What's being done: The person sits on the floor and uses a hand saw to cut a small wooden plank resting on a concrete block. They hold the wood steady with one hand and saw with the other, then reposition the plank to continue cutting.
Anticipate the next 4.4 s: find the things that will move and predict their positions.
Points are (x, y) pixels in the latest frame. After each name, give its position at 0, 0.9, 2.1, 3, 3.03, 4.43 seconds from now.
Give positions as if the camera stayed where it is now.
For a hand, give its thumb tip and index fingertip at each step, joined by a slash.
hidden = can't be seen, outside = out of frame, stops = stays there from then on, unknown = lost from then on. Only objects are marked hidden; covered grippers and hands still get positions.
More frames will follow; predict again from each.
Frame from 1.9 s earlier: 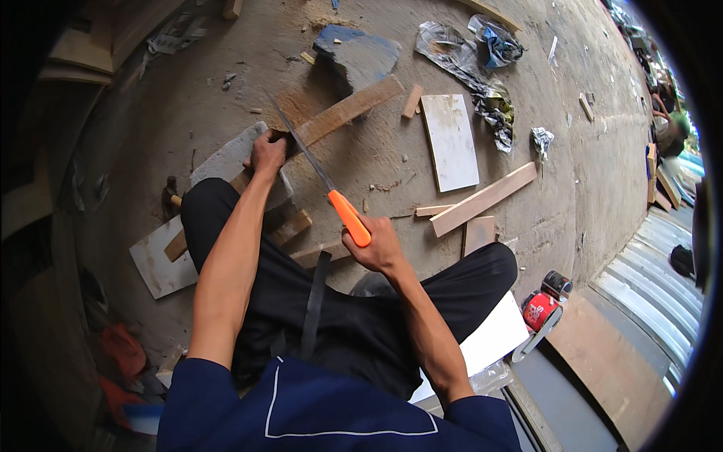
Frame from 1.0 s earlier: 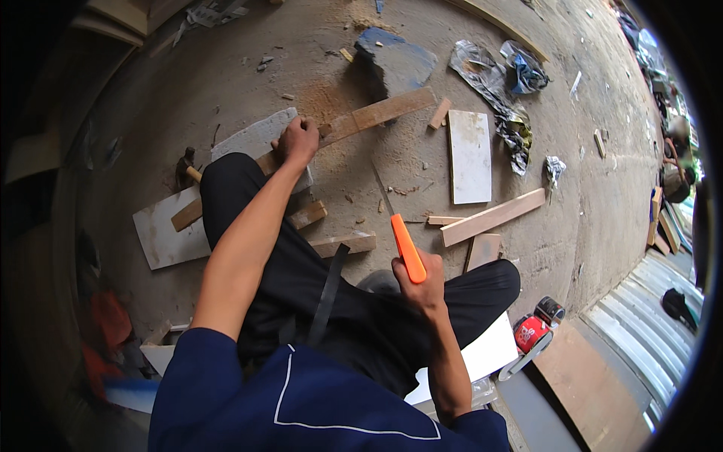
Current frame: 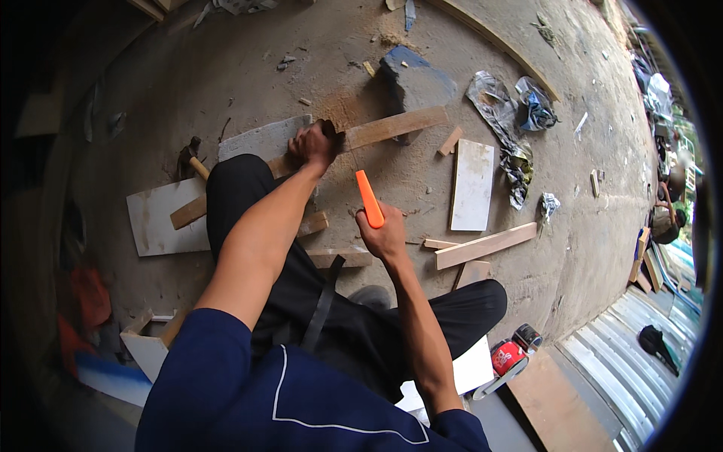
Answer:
hand saw with orange handle: (357, 165) (365, 164) (373, 189) (366, 171) (366, 171) (380, 179)
left hand: (331, 127)/(327, 131) (329, 124)/(321, 132) (323, 115)/(318, 127) stops
right hand: (359, 213)/(367, 215) (370, 214)/(374, 217) (379, 232)/(385, 236) (378, 224)/(385, 230) (380, 222)/(387, 228) (392, 231)/(397, 237)

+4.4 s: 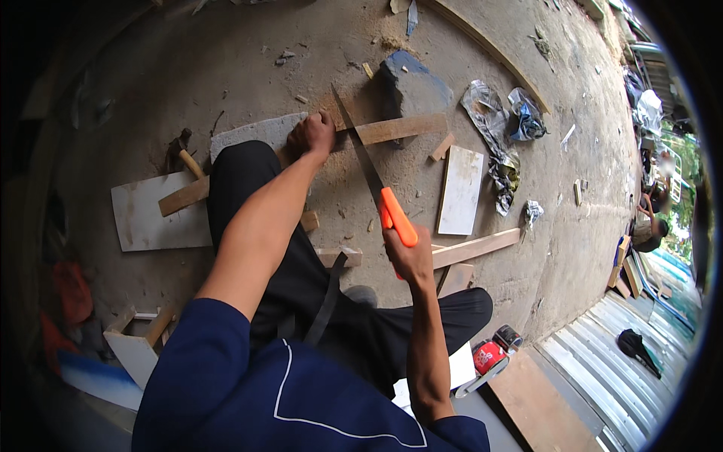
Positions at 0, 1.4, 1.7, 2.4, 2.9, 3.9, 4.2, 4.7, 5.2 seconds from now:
hand saw with orange handle: (375, 182) (368, 189) (373, 208) (369, 178) (368, 178) (372, 216) (359, 167) (370, 202) (377, 217)
right hand: (386, 234)/(390, 240) (379, 240)/(385, 248) (382, 258)/(387, 263) (374, 239)/(379, 247) (374, 234)/(380, 243) (376, 265)/(381, 270) (366, 222)/(373, 231) (376, 255)/(383, 263) (382, 267)/(388, 274)

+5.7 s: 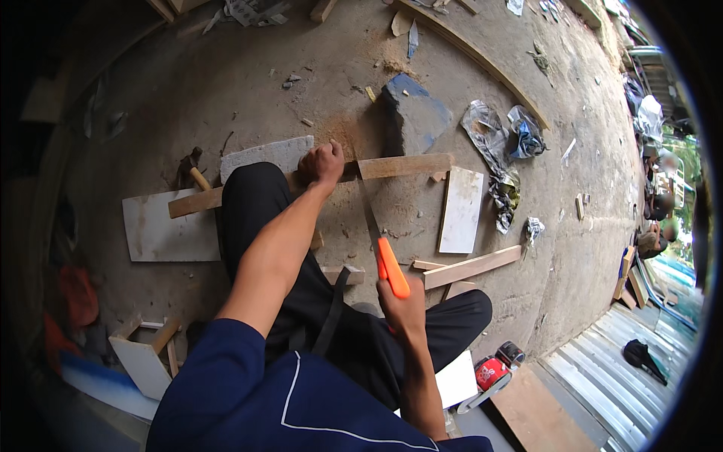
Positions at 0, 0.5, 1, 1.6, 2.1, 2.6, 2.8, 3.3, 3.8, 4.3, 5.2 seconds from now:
hand saw with orange handle: (374, 227) (373, 217) (370, 210) (372, 214) (371, 213) (377, 226) (375, 209) (371, 194) (370, 188) (368, 190) (372, 208)
left hand: (336, 140)/(332, 154) (335, 138)/(331, 154) (343, 182)/(334, 156) (337, 179)/(333, 162) (337, 177)/(332, 165) stops
right hand: (380, 275)/(385, 283) (373, 271)/(379, 276) (372, 258)/(379, 266) (375, 266)/(382, 274) (378, 271)/(385, 278) (386, 279)/(393, 286) (384, 260)/(391, 269) (379, 245)/(386, 253) (377, 239)/(385, 248) (376, 244)/(384, 254) (379, 261)/(386, 270)

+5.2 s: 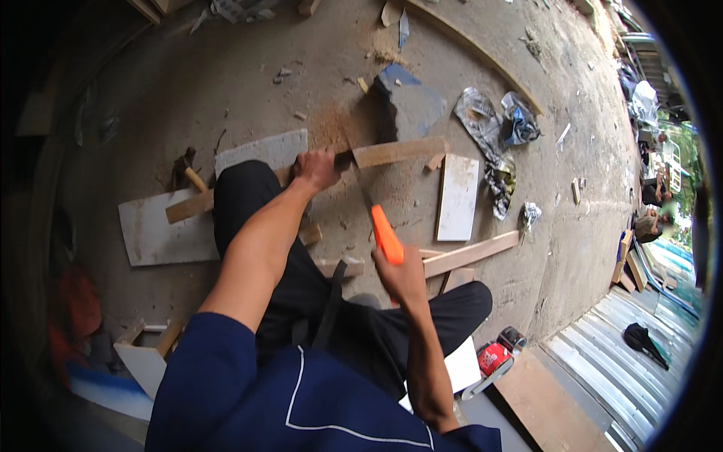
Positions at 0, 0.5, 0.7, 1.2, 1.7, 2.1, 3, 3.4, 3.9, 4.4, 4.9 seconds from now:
hand saw with orange handle: (368, 199) (368, 206) (371, 198) (364, 181) (367, 179) (366, 185) (366, 185) (368, 190) (364, 174) (364, 183) (366, 196)
right hand: (379, 252)/(386, 260) (376, 261)/(384, 270) (378, 245)/(385, 255) (374, 235)/(381, 243) (373, 229)/(381, 240) (377, 237)/(383, 245) (372, 231)/(377, 240) (374, 241)/(380, 249) (369, 220)/(375, 231) (372, 235)/(378, 244) (377, 251)/(383, 259)

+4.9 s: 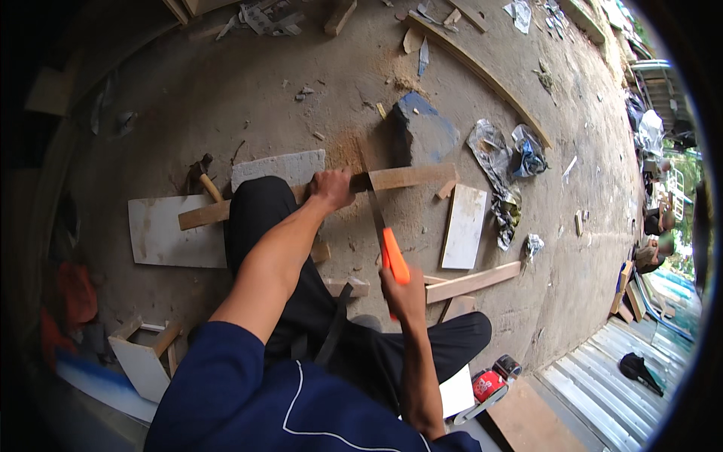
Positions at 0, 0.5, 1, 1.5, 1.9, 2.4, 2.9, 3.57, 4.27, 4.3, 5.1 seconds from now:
hand saw with orange handle: (380, 221) (385, 242) (390, 257) (389, 255) (390, 260) (389, 249) (381, 218) (385, 233) (384, 215) (382, 208) (385, 234)
right hand: (386, 276)/(392, 284) (391, 297)/(396, 305) (393, 303)/(398, 310) (395, 301)/(400, 306) (392, 309)/(398, 314) (395, 295)/(399, 299) (390, 270)/(394, 278) (390, 282)/(396, 291) (389, 268)/(395, 275) (388, 261)/(394, 269) (386, 279)/(391, 286)

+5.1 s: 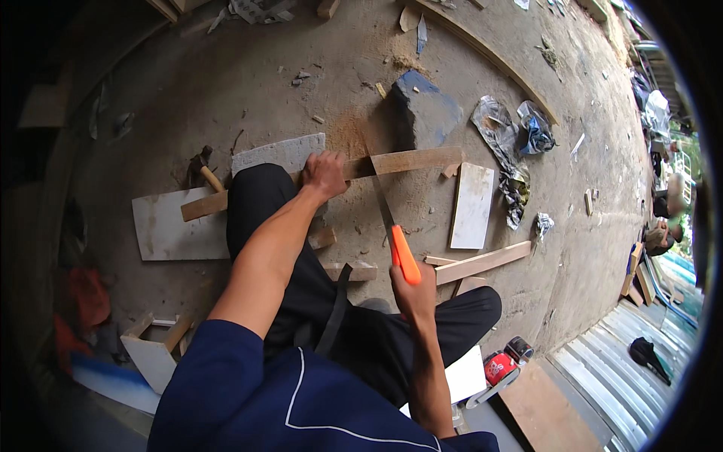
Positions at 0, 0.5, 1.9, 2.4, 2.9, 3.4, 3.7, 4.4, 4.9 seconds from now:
hand saw with orange handle: (387, 216) (386, 198) (380, 178) (379, 186) (394, 248) (444, 270) (427, 249) (424, 246) (412, 247)
long brown wooden plank: (351, 168) (353, 165) (349, 157) (345, 159) (345, 164) (360, 156) (365, 156) (356, 162) (350, 168)
left hand: (346, 181)/(341, 165) (345, 177)/(340, 161) (347, 169)/(340, 155) (346, 167)/(340, 155) (341, 175)/(335, 160) (368, 172)/(359, 146) (368, 150)/(365, 147) (362, 180)/(351, 155) (351, 180)/(350, 159)
right hand: (391, 262)/(397, 269) (390, 249)/(398, 256) (386, 228)/(393, 236) (378, 232)/(383, 238) (392, 301)/(398, 305) (436, 326)/(433, 334) (423, 299)/(421, 308) (411, 294)/(412, 298) (404, 297)/(406, 302)

